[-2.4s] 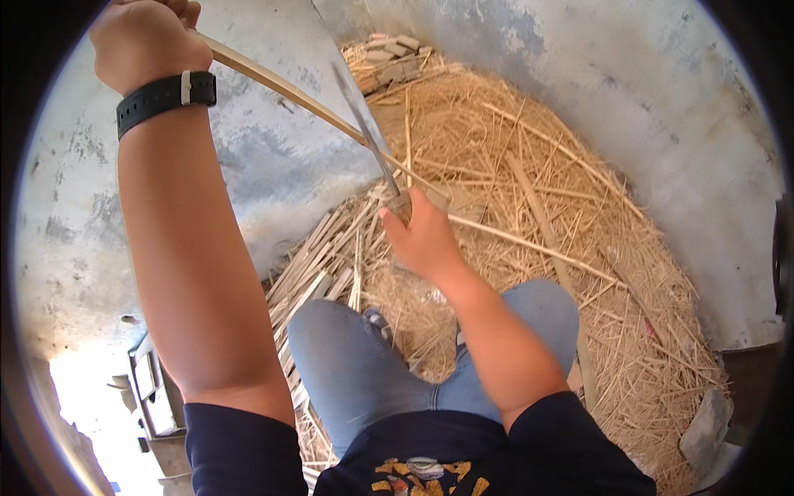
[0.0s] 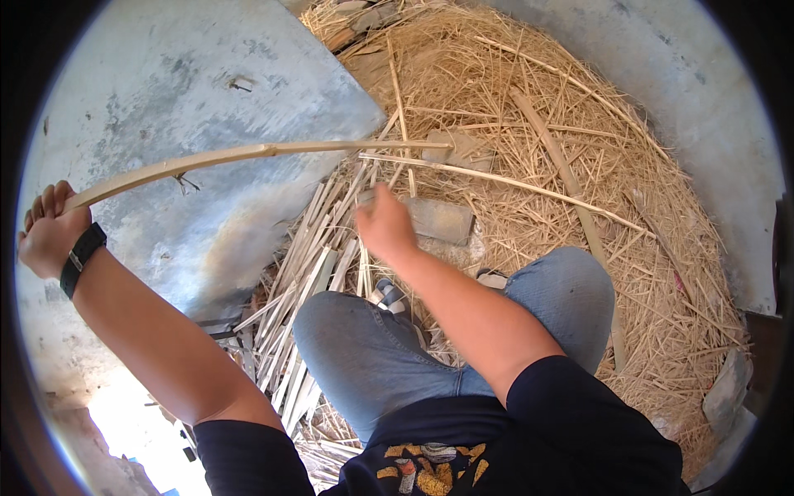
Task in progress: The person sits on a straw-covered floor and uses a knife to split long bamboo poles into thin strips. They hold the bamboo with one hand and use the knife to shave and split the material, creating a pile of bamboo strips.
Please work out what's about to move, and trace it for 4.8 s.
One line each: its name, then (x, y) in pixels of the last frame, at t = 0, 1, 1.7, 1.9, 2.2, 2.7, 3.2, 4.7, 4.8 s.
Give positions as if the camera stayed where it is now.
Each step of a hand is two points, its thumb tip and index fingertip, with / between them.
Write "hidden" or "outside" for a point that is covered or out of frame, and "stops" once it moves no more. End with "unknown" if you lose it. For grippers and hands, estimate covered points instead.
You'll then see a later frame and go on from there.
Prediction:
long bamboo strip: (261, 150) (260, 173) (254, 179) (260, 175) (246, 190) (253, 195) (254, 205) (217, 246) (219, 256)
machete knife: (361, 180) (382, 196) (252, 194) (386, 177) (228, 211) (261, 203) (244, 216) (274, 178) (286, 194)
right hand: (356, 212)/(369, 196) (379, 217)/(390, 204) (323, 237)/(322, 214) (377, 220)/(388, 204) (317, 241)/(315, 218) (328, 242)/(332, 223) (330, 245)/(330, 226) (363, 204)/(362, 180) (372, 198)/(370, 176)

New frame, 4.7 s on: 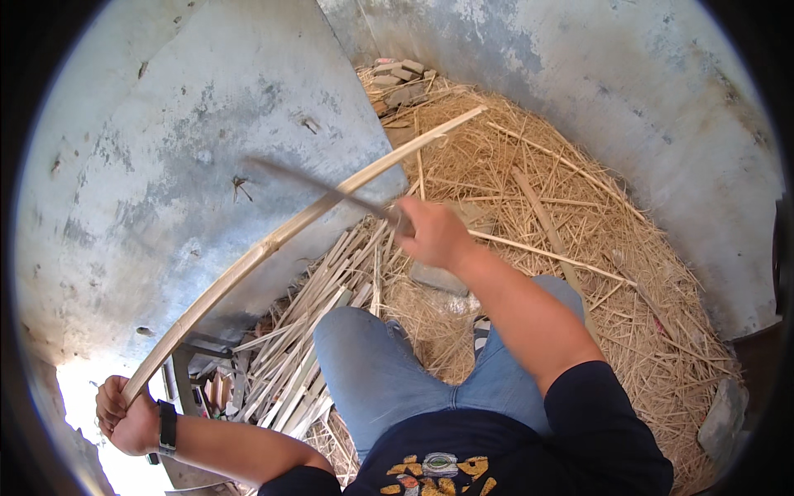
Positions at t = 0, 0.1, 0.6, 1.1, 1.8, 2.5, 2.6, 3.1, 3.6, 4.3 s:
long bamboo strip: (273, 242) (271, 250) (255, 265) (250, 282) (266, 254) (319, 222) (323, 217) (331, 219) (335, 206) (322, 224)
machete knife: (345, 196) (351, 210) (336, 215) (363, 188) (340, 210) (359, 208) (361, 206) (323, 231) (352, 225) (368, 228)
left hand: (96, 416)/(112, 427) (97, 424)/(114, 434) (108, 446)/(125, 456) (112, 475)/(122, 479) (98, 404)/(118, 411) (185, 263)/(211, 268) (182, 257)/(208, 264) (198, 259)/(221, 266) (205, 254)/(227, 261) (198, 261)/(218, 265)
right hand: (406, 228)/(408, 211) (414, 225)/(415, 209) (405, 220)/(403, 208) (429, 210)/(433, 197) (390, 259)/(391, 244) (398, 262)/(398, 247) (399, 259)/(398, 242) (385, 275)/(383, 253) (390, 261)/(386, 247) (385, 261)/(390, 249)

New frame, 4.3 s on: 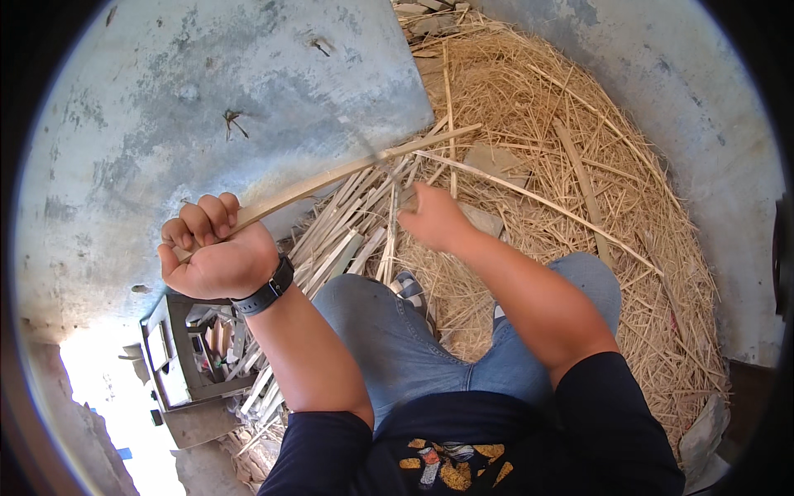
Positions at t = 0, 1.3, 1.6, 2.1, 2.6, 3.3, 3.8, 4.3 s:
long bamboo strip: (329, 176) (312, 213) (290, 214) (276, 247) (266, 275) (279, 222) (281, 196) (279, 202)
machete knife: (387, 174) (338, 183) (332, 187) (350, 153) (503, 82) (435, 101) (386, 200) (404, 223)
right hand: (406, 215)/(412, 200) (397, 246)/(393, 217) (396, 246)/(393, 218) (405, 225)/(405, 204) (483, 132)/(484, 127) (428, 180)/(432, 168) (396, 256)/(397, 241) (404, 251)/(412, 242)

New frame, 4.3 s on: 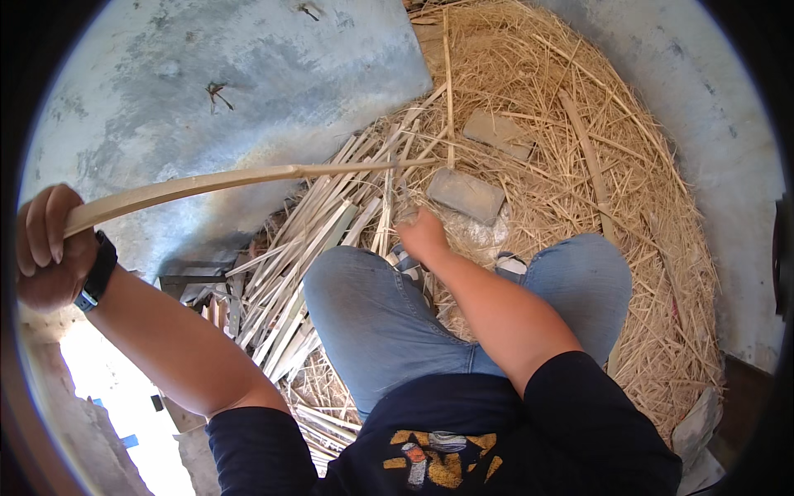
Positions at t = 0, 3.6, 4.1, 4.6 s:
machete knife: (399, 192) (380, 185) (383, 161) (399, 164)
right hand: (399, 222)/(408, 212) (384, 220)/(387, 206) (392, 210)/(396, 199) (396, 211)/(396, 206)

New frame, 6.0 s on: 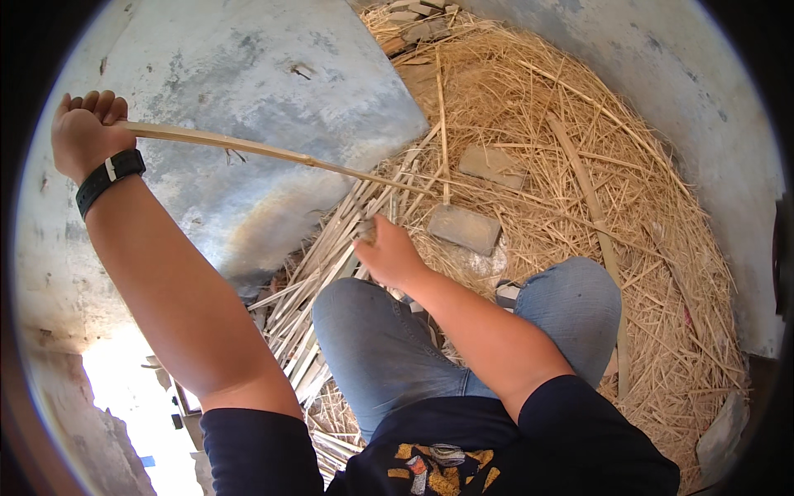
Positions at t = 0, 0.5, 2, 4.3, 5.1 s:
long bamboo strip: (285, 154) (282, 157) (255, 151) (276, 221) (274, 206)
machete knife: (357, 208) (345, 187) (367, 174) (378, 219) (311, 227)
left hand: (76, 101)/(79, 107) (72, 107)/(75, 121) (68, 107)/(76, 120) (81, 247)/(87, 260) (69, 265)/(78, 265)
right hand: (360, 243)/(367, 230) (356, 239)/(362, 228) (371, 230)/(378, 225) (383, 262)/(388, 248) (354, 256)/(352, 242)

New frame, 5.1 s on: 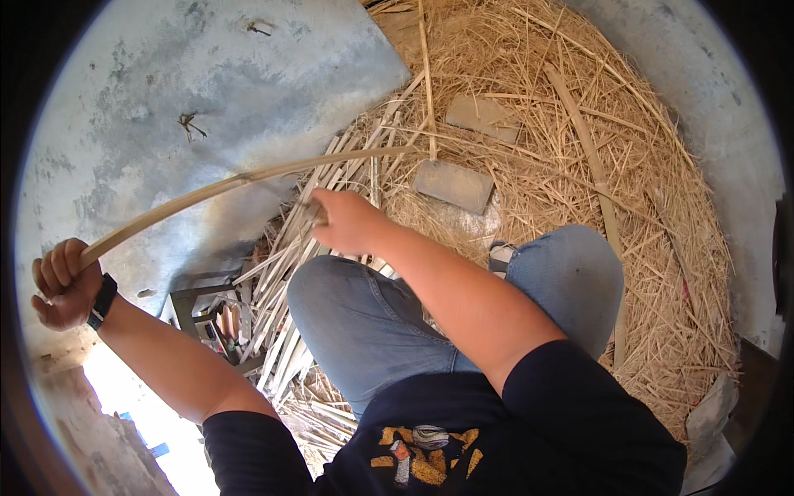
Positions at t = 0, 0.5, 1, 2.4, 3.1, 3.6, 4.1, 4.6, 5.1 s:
long bamboo strip: (242, 177) (245, 187) (240, 188) (248, 185) (247, 188) (246, 196) (252, 199) (242, 203) (225, 211)
machete knife: (285, 196) (313, 193) (289, 192) (381, 189) (376, 183) (364, 199) (336, 177) (275, 184) (280, 180)
left hand: (41, 298)/(51, 291) (52, 305)/(62, 299) (51, 314)/(63, 305) (47, 253)/(65, 264) (58, 258)/(75, 272) (59, 284)/(80, 290) (69, 359)/(74, 327) stops
right hand: (335, 225)/(333, 208) (348, 221)/(347, 204) (325, 220)/(324, 207) (378, 223)/(378, 208) (374, 226)/(383, 214) (363, 226)/(365, 210) (358, 217)/(358, 194) (330, 220)/(328, 212) (336, 230)/(339, 219)

